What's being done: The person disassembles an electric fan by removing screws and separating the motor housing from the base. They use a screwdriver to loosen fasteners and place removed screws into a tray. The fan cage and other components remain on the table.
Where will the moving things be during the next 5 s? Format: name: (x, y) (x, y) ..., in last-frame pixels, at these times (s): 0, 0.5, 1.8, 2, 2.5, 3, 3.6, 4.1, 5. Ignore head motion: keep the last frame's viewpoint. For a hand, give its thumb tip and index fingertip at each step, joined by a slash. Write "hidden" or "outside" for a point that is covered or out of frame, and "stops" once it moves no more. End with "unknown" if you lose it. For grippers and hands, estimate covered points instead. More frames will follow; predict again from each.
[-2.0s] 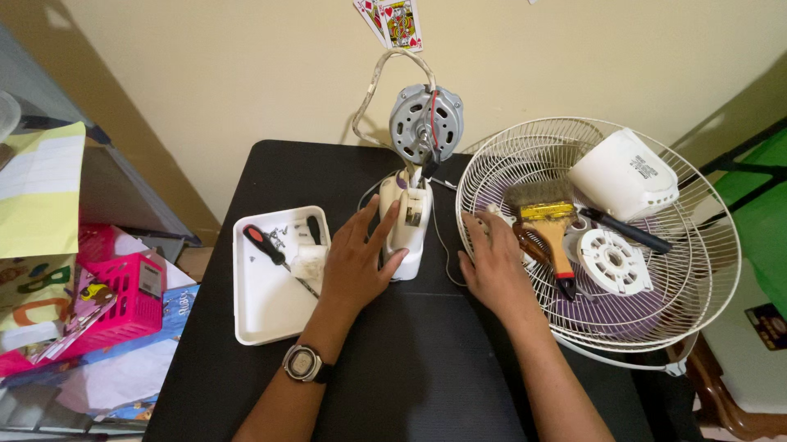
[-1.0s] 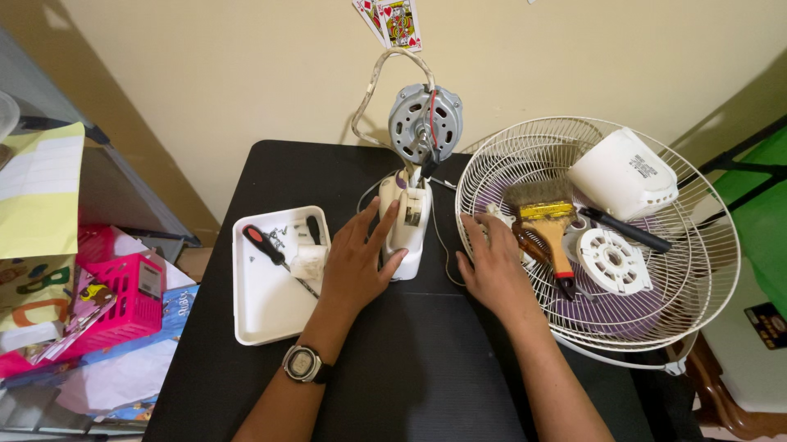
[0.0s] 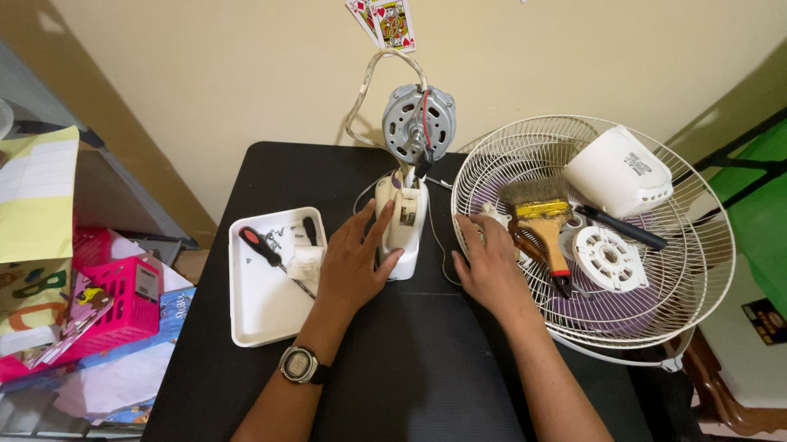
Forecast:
red and black screwdriver: (273, 258) (273, 258) (255, 275) (258, 278) (311, 261) (445, 259) (460, 254) (440, 258) (427, 250)
folded white tissue: (306, 262) (306, 262) (289, 258) (290, 258) (428, 254) (516, 238) (527, 232) (519, 236) (492, 246)
left hand: (400, 254)/(388, 204) (391, 251)/(384, 211) (257, 273)/(263, 259) (261, 274)/(263, 265) (312, 269)/(312, 258) (447, 272)/(435, 256) (461, 258)/(460, 253) (450, 256)/(436, 248) (438, 262)/(430, 259)
right hand: (455, 254)/(461, 215) (450, 252)/(445, 228) (296, 270)/(297, 262) (297, 267)/(296, 253) (434, 270)/(434, 250) (516, 249)/(516, 237) (530, 244)/(526, 239) (521, 249)/(525, 244) (495, 259)/(498, 243)

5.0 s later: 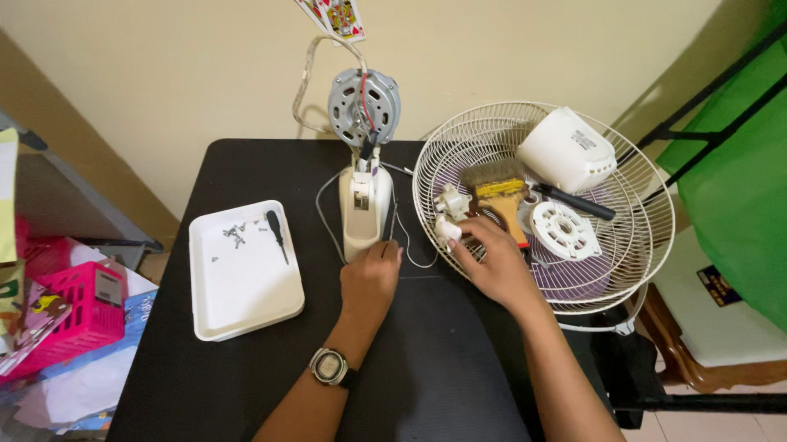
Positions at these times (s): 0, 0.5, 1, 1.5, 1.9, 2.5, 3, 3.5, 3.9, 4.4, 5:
red and black screwdriver: (390, 241) (387, 270) stops
folded white tissue: (448, 231) (435, 214) (420, 146) (377, 122) (344, 126) (338, 123) (386, 121) (382, 131) (384, 138) (419, 85) (402, 138)
small black wired capacitor: (366, 149) (366, 149) (373, 155) (321, 134) (327, 138) (325, 136) (325, 138) (326, 139) (326, 137) (329, 141) (332, 140)
left hand: (400, 251)/(392, 248) (369, 204)/(364, 206) (369, 164)/(351, 148) (309, 139)/(317, 133) (316, 141)/(328, 139) (316, 140)/(327, 138) (318, 142)/(327, 140) (320, 144)/(328, 139) (321, 143)/(329, 137) (324, 148)/(325, 132) (328, 151)/(323, 132)
right hand: (451, 243)/(453, 228) (435, 225)/(437, 209) (424, 162)/(424, 146) (387, 149)/(382, 124) (364, 158)/(340, 119) (355, 152)/(342, 128) (384, 155)/(371, 130) (385, 162)/(370, 136) (380, 170)/(366, 147) (430, 109)/(428, 88) (401, 163)/(403, 140)

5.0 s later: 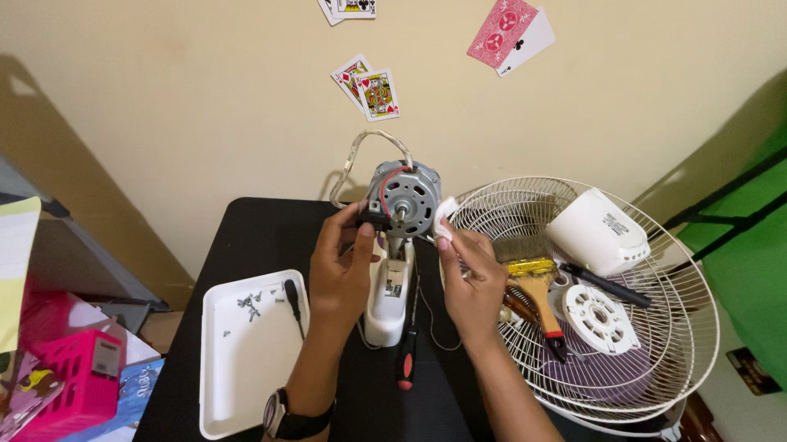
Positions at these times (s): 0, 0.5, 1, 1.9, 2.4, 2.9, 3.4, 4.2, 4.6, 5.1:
red and black screwdriver: (409, 339) (409, 339) (409, 339) (409, 339) (409, 339) (409, 339) (409, 339) (409, 339) (403, 357) (414, 349)
folded white tissue: (444, 217) (447, 199) (446, 220) (451, 195) (454, 222) (453, 292) (331, 332) (265, 372) (268, 368) (273, 364)
small black wired capacitor: (374, 219) (388, 231) (361, 217) stops
left hand: (369, 228)/(363, 207) (421, 276)/(364, 216) (390, 280)/(378, 237) (404, 243)/(385, 193) (404, 242)/(385, 192) (436, 305)/(429, 268) (326, 326)/(318, 313) (269, 359)/(261, 345) (335, 350)/(328, 323) (376, 306)/(349, 273)
right hand: (442, 242)/(445, 220) (457, 199)/(450, 178) (452, 216)/(449, 195) (446, 214)/(448, 193) (442, 244)/(444, 224) (468, 282)/(463, 269) (385, 319)/(380, 300) (312, 352)/(310, 336) (392, 350)/(389, 333) (400, 368)/(412, 342)

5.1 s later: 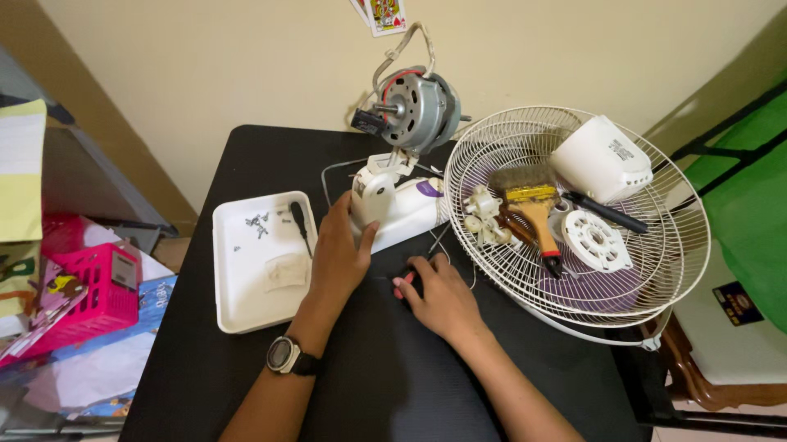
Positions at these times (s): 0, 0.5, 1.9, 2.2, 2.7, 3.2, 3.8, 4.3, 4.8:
red and black screwdriver: (412, 273) (436, 268) (472, 238) (469, 238) (470, 239) (473, 233) (469, 225) (470, 222) (463, 218)
left hand: (376, 224)/(350, 192) (377, 224)/(350, 191) (389, 184)/(384, 151) (388, 182)/(383, 152) (390, 184)/(385, 154) (390, 186)/(387, 158) (389, 184)/(384, 151) (391, 182)/(388, 152) (383, 185)/(381, 155)
right hand: (398, 284)/(411, 262) (414, 296)/(425, 280) (471, 256)/(470, 224) (471, 256)/(468, 222) (471, 256)/(469, 223) (470, 243)/(483, 231) (469, 235)/(479, 209) (467, 224)/(469, 244) (463, 231)/(476, 223)

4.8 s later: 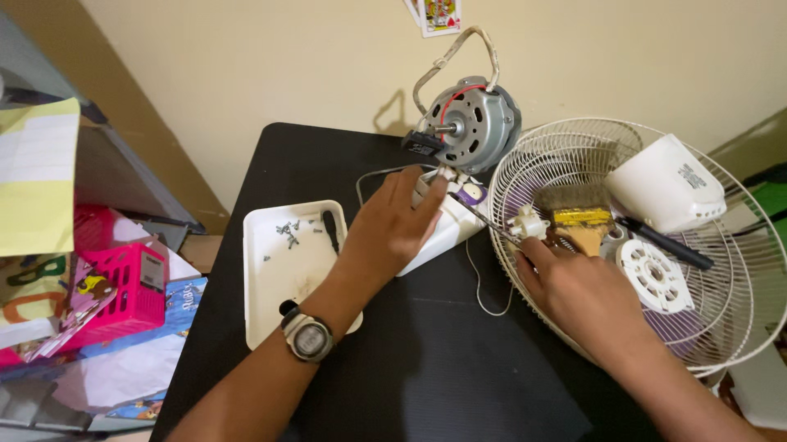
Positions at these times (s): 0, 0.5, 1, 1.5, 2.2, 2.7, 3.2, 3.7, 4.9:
right hand: (521, 265)/(535, 256) (520, 262)/(505, 274) (527, 271)/(528, 244) (525, 266)/(528, 239) (517, 251)/(521, 240) (518, 253)/(521, 235) (524, 254)/(529, 237) (512, 245)/(523, 242) (508, 240)/(510, 228)

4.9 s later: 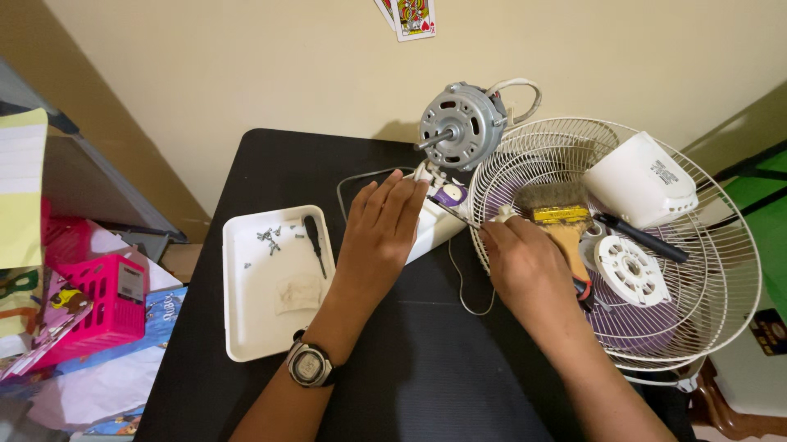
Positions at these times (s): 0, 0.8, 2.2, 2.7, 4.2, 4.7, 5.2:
red and black screwdriver: (483, 231) (476, 230) (451, 292) (464, 327) stops
right hand: (485, 238)/(486, 227) (474, 236)/(480, 228) (437, 268)/(443, 260) (439, 249)/(442, 235) (428, 204)/(437, 203) (428, 204)/(432, 206) (430, 203)/(430, 207)

